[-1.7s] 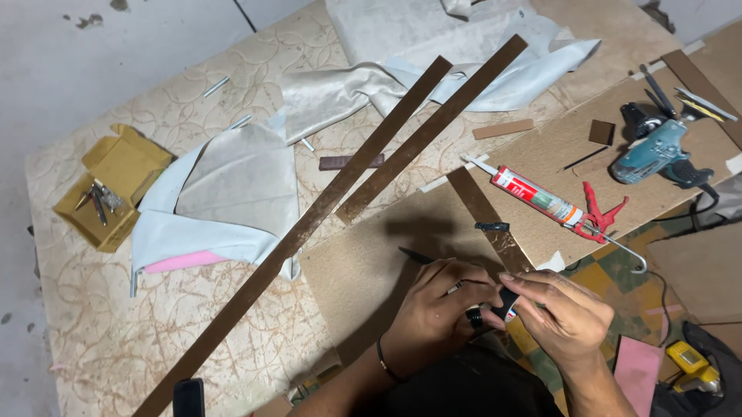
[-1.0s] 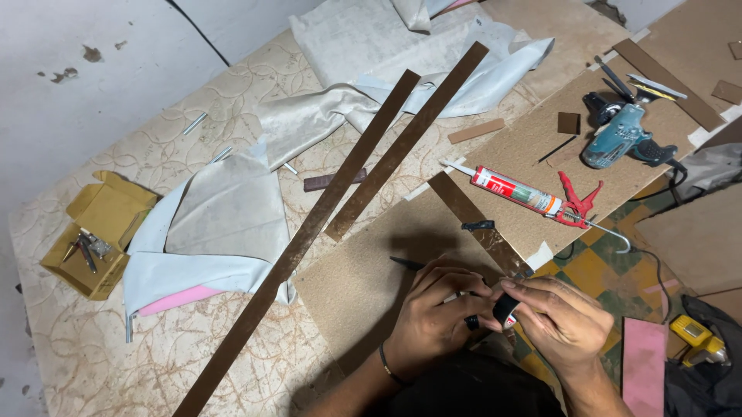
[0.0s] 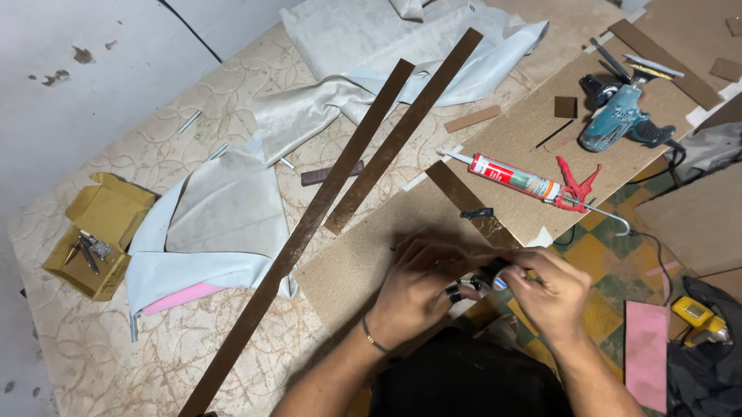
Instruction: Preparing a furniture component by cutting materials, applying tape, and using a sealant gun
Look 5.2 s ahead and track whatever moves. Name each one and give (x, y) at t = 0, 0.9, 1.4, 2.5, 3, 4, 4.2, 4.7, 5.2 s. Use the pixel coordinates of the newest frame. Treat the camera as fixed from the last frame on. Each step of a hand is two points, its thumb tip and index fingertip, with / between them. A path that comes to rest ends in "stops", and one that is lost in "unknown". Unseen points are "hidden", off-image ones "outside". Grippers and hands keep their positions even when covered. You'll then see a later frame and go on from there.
black tape roll: (495, 275) (525, 254) (487, 247) (375, 247) (362, 259) (374, 261) (364, 270) (366, 266) (370, 261)
large black scissors: (404, 267) (404, 267) (404, 267) (458, 252) (444, 254) (468, 253) (445, 255) (423, 275) (413, 265)
left hand: (471, 291)/(476, 271) (475, 313)/(475, 313) (452, 307)/(452, 314) (395, 244)/(386, 246) (396, 232)/(389, 235) (405, 242)/(405, 245) (400, 254)/(402, 257) (394, 260)/(404, 263) (412, 251)/(403, 251)
right hand: (507, 265)/(509, 259) (515, 255)/(517, 250) (487, 244)/(484, 237) (483, 284)/(478, 259) (483, 293)/(466, 251) (531, 277)/(502, 241) (506, 287)/(488, 246) (478, 316)/(464, 270) (462, 298)/(451, 274)

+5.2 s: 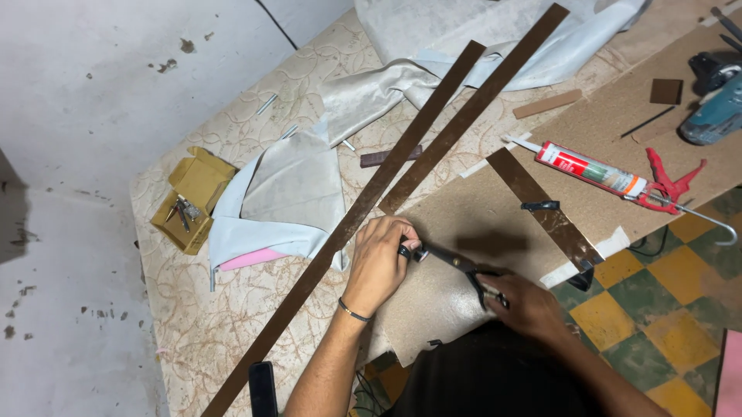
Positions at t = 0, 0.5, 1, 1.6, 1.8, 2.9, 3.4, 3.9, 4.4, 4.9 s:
black tape roll: (419, 253) (465, 226) stops
short piece of black tape: hidden (491, 268) (587, 303) (625, 310) (626, 308) (639, 308) (633, 309) (642, 307) (566, 286) (584, 287)
left hand: (420, 246)/(412, 245) (497, 272)/(488, 265) (600, 294)/(594, 274) (629, 299)/(628, 296) (633, 298)/(630, 296) (659, 306)/(656, 301) (658, 310)/(659, 307) (654, 308)/(651, 304) (571, 279)/(574, 275) (563, 272)/(569, 266)
right hand: (490, 304)/(482, 277) (497, 281)/(491, 256) (573, 319)/(578, 309) (626, 324)/(616, 324) (622, 319)/(610, 320) (644, 311)/(637, 317) (626, 315)/(620, 321) (641, 306)/(632, 312) (547, 301)/(548, 291) (572, 285)/(590, 292)

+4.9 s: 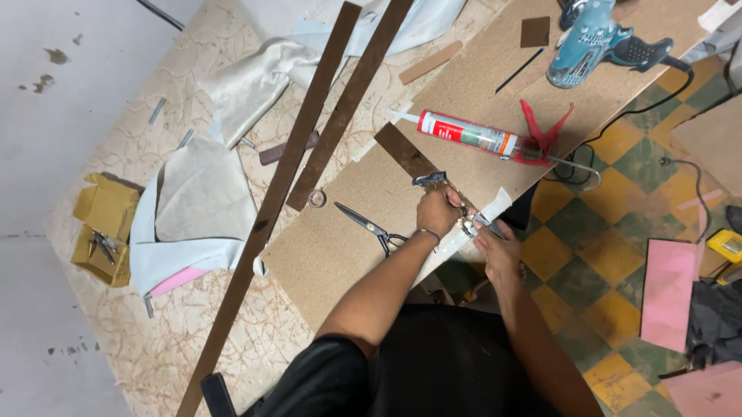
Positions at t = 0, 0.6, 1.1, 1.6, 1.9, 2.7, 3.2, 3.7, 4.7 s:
short piece of black tape: (483, 221) (480, 227) (487, 233) (492, 235) (491, 234) hidden hidden hidden hidden
left hand: (457, 214)/(460, 207) (467, 235)/(482, 219) (473, 244)/(491, 219) (483, 244)/(495, 221) (483, 242)/(495, 221) (484, 243)/(501, 219) (489, 240)/(504, 223) (493, 237)/(502, 225) (494, 237)/(502, 199)
right hand: (477, 221)/(498, 221) (479, 220)/(486, 224) (490, 224)/(495, 227) (490, 223)/(495, 226) (488, 222)/(491, 226) (494, 223)/(494, 230) (491, 233)/(492, 238) (494, 236)/(502, 233) (498, 225)/(498, 228)

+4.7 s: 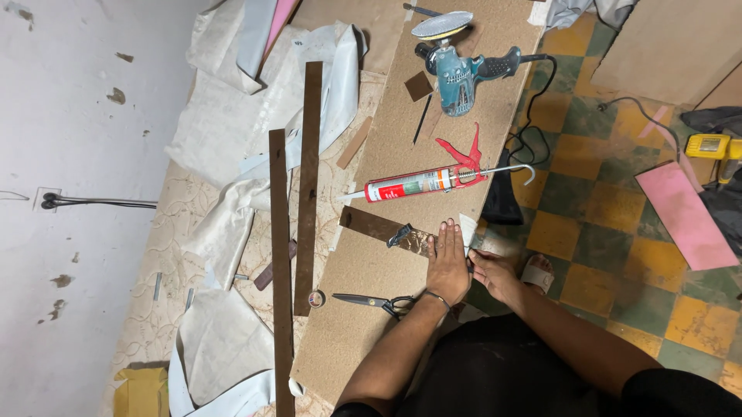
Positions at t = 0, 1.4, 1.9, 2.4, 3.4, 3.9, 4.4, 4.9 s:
left hand: (467, 264)/(457, 228) (451, 264)/(430, 239) (369, 243)/(350, 222) (347, 225)/(340, 216) (365, 217)/(347, 202) (366, 218)/(348, 203) (370, 218)/(353, 187) (470, 245)/(471, 232)
right hand: (468, 249)/(471, 251) (460, 254)/(461, 246) (452, 264)/(451, 256) (487, 256)/(488, 257) (475, 262)/(478, 253) (476, 267)/(481, 260) (477, 252)/(479, 249) (474, 251)/(478, 246)

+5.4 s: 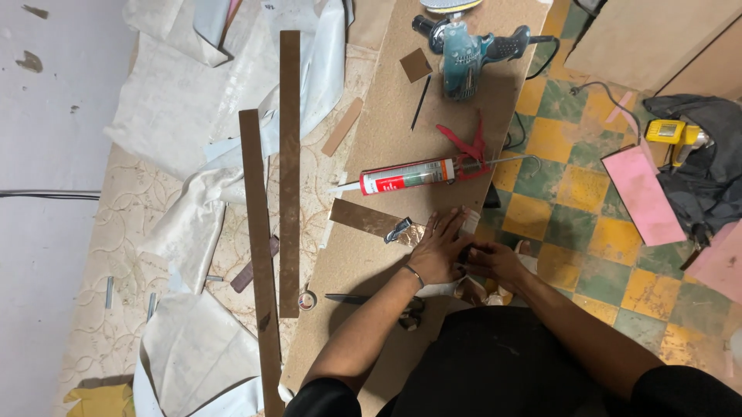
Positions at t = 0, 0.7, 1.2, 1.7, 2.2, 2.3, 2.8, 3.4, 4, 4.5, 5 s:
left hand: (462, 271)/(472, 240) (463, 260)/(463, 246) (465, 267)/(464, 242) (474, 247)/(468, 238) (471, 238)/(469, 226) (471, 240)/(467, 222) (470, 240)/(432, 213) (437, 256)/(405, 234) (435, 269)/(392, 271) (447, 253)/(434, 267) (411, 242)/(412, 250)
right hand: (470, 251)/(472, 249) (470, 258)/(465, 255) (464, 252)/(466, 249) (475, 250)/(472, 245) (482, 249)/(470, 238) (481, 246)/(471, 234) (463, 248)/(454, 228) (457, 264)/(439, 255) (402, 250)/(391, 250) (415, 261)/(387, 261) (434, 241)/(409, 255)

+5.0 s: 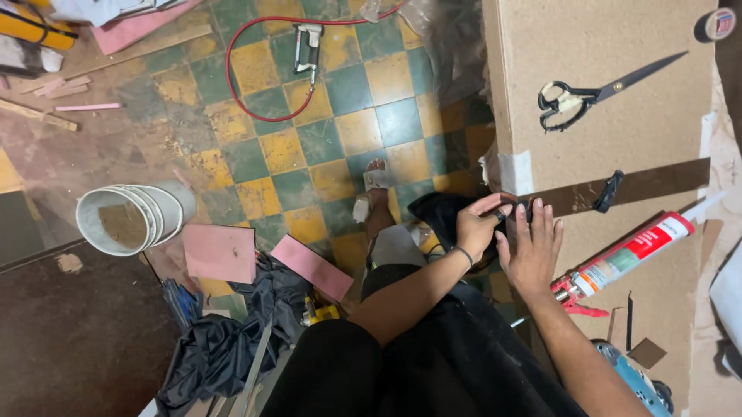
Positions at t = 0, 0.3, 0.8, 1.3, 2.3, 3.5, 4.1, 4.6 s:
left hand: (513, 207)/(501, 193) (507, 205)/(493, 194) (497, 210)/(489, 193) (507, 215)/(500, 206) (478, 231)/(449, 205) (522, 232)/(519, 222) (495, 214)/(508, 213) (458, 212)/(468, 216)
right hand: (497, 233)/(519, 206) (497, 227)/(507, 202) (495, 228)/(496, 193) (505, 232)/(514, 195) (477, 239)/(474, 201) (521, 258)/(533, 216) (505, 249)/(529, 209) (500, 267)/(546, 245)

